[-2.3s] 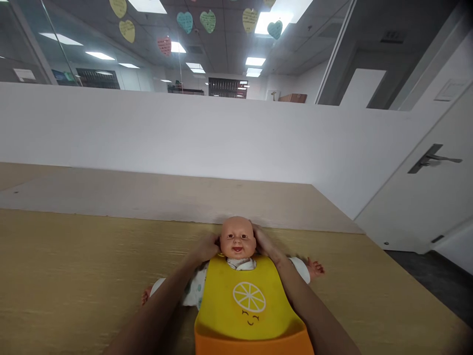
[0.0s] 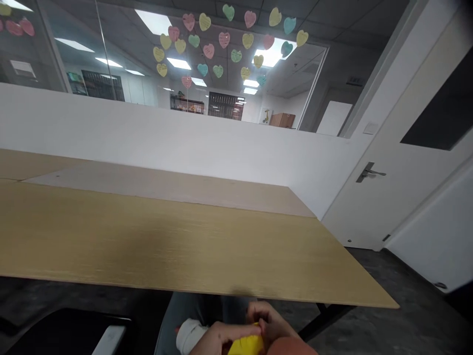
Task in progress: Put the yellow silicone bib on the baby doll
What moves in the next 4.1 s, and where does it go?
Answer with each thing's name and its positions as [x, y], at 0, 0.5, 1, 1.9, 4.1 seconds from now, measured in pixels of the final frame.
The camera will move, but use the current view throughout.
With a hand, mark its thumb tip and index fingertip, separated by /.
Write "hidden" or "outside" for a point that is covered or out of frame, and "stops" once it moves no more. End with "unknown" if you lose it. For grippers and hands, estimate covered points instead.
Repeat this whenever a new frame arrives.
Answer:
baby doll: [290, 348] outside outside outside outside
yellow silicone bib: [246, 345] outside outside outside outside
left hand: outside/[268, 339] [236, 313]/[240, 320] [229, 307]/[233, 305] [226, 303]/[231, 306] outside/[220, 324]
right hand: [261, 327]/[255, 329] [242, 329]/[247, 324] [223, 327]/[231, 335] [221, 321]/[232, 334] [256, 336]/[254, 317]

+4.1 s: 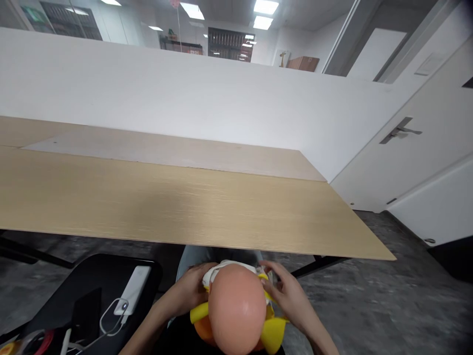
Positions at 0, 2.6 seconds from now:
baby doll: [236, 304] [239, 180]
yellow silicone bib: [272, 329] [241, 214]
right hand: [261, 279]/[259, 265] [255, 180]/[258, 182]

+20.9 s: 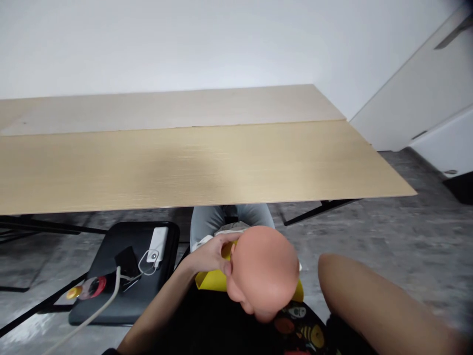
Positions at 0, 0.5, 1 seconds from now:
baby doll: [262, 270] [262, 269] [273, 279]
left hand: [241, 282]/[256, 236] [237, 282]/[253, 237] [246, 293]/[254, 225]

